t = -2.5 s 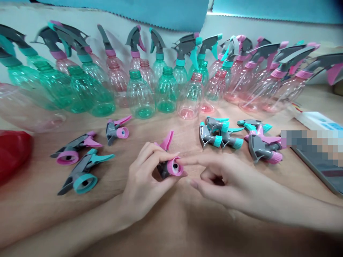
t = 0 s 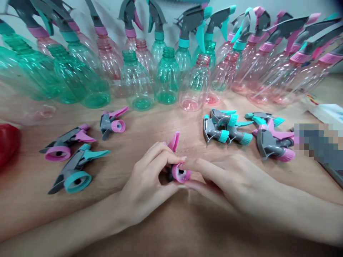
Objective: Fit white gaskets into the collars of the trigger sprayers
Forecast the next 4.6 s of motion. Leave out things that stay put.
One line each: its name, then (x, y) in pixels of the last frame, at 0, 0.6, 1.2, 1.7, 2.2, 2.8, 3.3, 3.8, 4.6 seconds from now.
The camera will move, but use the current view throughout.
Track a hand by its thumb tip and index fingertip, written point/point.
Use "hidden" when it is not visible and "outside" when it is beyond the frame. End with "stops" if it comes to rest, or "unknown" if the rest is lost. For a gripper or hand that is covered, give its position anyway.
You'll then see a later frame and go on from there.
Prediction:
pink and grey trigger sprayer: (176, 166) (179, 170) (180, 173) (179, 171) (179, 167) (177, 167) (178, 168) (179, 169) (180, 171)
white ring gasket: (181, 173) (186, 177) (188, 179) (190, 181) (189, 171) (183, 176) (183, 176) (183, 177) (183, 179)
left hand: (183, 174)/(185, 169) (181, 176)/(183, 178) (183, 179)/(183, 181) (186, 179)/(186, 177) (192, 180)/(188, 169) (191, 183)/(186, 171) (189, 180)/(187, 172) stops
right hand: (191, 185)/(183, 174) (187, 185)/(190, 181) (192, 186)/(190, 181) (196, 182)/(197, 186) (193, 173)/(213, 180) (194, 189)/(192, 189) (196, 180)/(201, 185) (195, 180)/(194, 185) (194, 184)/(192, 187)

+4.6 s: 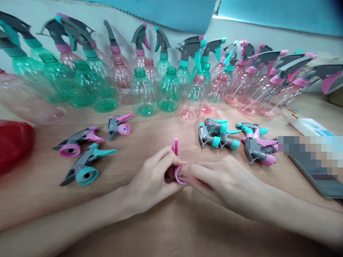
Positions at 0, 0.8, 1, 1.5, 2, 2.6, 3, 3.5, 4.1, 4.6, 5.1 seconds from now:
pink and grey trigger sprayer: (178, 168) (183, 168) (184, 173) (247, 133) (239, 126) (232, 128) stops
pink and grey trigger sprayer: (118, 126) (118, 126) (118, 126) (118, 126) (118, 126) (118, 126) (117, 131) (141, 175) (163, 165) (167, 167) (171, 174)
white ring gasket: (181, 175) (185, 175) (186, 180) hidden hidden hidden hidden hidden hidden hidden hidden
white ring gasket: (124, 129) (124, 129) (124, 129) (124, 129) (124, 129) (128, 143) (132, 157) (140, 181) (166, 165) (167, 168) (171, 177)
left hand: (185, 177)/(185, 170) (183, 181)/(169, 177) (184, 181)/(171, 181) (183, 176)/(182, 168) (180, 163)/(174, 158) (124, 140)/(126, 133) (122, 137)/(129, 130) (143, 180)/(143, 168) (164, 169)/(174, 152) (165, 176)/(175, 151) (167, 184)/(177, 154)
right hand: (190, 178)/(188, 182) (183, 192)/(183, 169) (176, 206)/(185, 178) (265, 139)/(256, 131) (251, 136)/(248, 133) (199, 189)/(199, 190) (135, 165)/(134, 162) (146, 180)/(153, 176) (180, 170)/(171, 171) (174, 176)/(174, 174) (176, 193)/(179, 186)

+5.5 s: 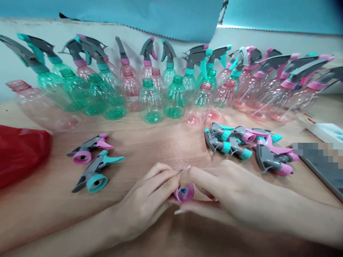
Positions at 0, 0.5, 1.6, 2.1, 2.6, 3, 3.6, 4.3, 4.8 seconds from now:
pink and grey trigger sprayer: (183, 188) (186, 187) (182, 181) (182, 183) (182, 180) (184, 180) (179, 177) (179, 183) (179, 185)
white ring gasket: (184, 192) hidden (182, 188) (186, 188) (187, 186) (189, 187) (193, 185) (183, 189) (185, 191)
left hand: (179, 198)/(188, 189) (182, 199)/(191, 188) (178, 192)/(188, 183) (177, 192)/(182, 193) (178, 191)/(189, 175) (178, 191)/(189, 175) (178, 192)/(186, 173) (183, 203)/(185, 181) (182, 201)/(186, 178)
right hand: (186, 206)/(194, 201) (185, 212)/(188, 197) (189, 201)/(191, 198) (191, 199)/(189, 191) (204, 195)/(189, 192) (202, 195)/(190, 197) (208, 190)/(210, 196) (192, 192)/(192, 197) (196, 199)/(188, 200)

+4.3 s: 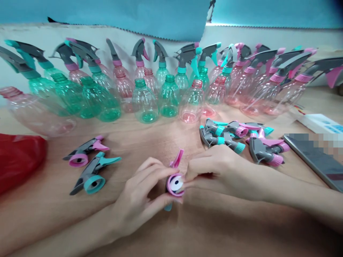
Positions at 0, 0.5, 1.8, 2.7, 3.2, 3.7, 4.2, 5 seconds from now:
pink and grey trigger sprayer: (174, 179) (174, 180) (171, 178) (170, 176) (172, 178) (169, 170) (172, 173) (260, 127)
white ring gasket: (176, 183) (178, 185) (175, 184) (173, 181) (178, 185) (171, 174) (175, 179) hidden
left hand: (179, 198)/(180, 176) (177, 196)/(181, 174) (178, 192)/(179, 176) (177, 191)/(178, 171) (177, 190)/(182, 176) (175, 184)/(174, 169) (176, 188)/(177, 170) (234, 164)/(257, 157)
right hand: (185, 186)/(186, 191) (189, 192)/(182, 194) (182, 184)/(177, 185) (182, 183)/(178, 184) (185, 191)/(194, 198) (177, 183)/(173, 194) (185, 193)/(180, 184) (279, 139)/(275, 130)

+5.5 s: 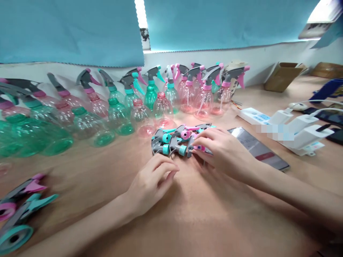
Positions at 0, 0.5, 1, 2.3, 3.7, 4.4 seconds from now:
pink and grey trigger sprayer: (16, 196) (16, 196) (7, 212) (106, 221) (122, 205) (126, 208)
teal and grey trigger sprayer: (19, 224) (19, 224) (12, 238) (117, 169) stops
white ring gasket: hidden hidden hidden (91, 241) hidden (121, 218)
left hand: (171, 173)/(178, 174) (122, 205)/(132, 205) outside (95, 241)/(95, 225) (115, 224)/(125, 201) (119, 222)/(130, 205)
right hand: (196, 149)/(195, 149) (131, 189)/(135, 194) outside/(13, 249) (98, 215)/(95, 213) (119, 217)/(120, 224) (124, 220)/(127, 225)

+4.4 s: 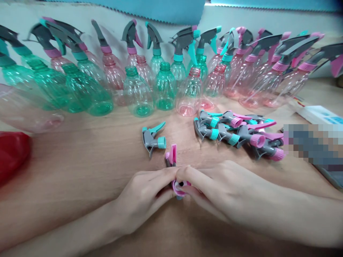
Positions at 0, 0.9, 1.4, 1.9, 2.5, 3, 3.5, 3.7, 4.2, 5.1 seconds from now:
white ring gasket: (181, 186) (185, 192) (188, 180) (184, 184) (186, 190) (184, 188) (182, 187) (182, 186) (180, 188) (178, 179)
left hand: (178, 188)/(189, 176) (181, 195)/(191, 180) (182, 189)/(189, 170) (180, 189)/(185, 172) (182, 195)/(188, 176) (183, 192)/(186, 175) (181, 193)/(186, 174) (182, 193)/(186, 175) (181, 192)/(186, 175) (183, 197)/(187, 177)
right hand: (190, 189)/(189, 193) (202, 199)/(191, 195) (208, 182)/(204, 193) (207, 188)/(209, 204) (212, 198)/(205, 207) (202, 189)/(198, 198) (201, 182)/(204, 198) (198, 181)/(198, 194) (198, 182)/(194, 194) (195, 185)/(200, 196)

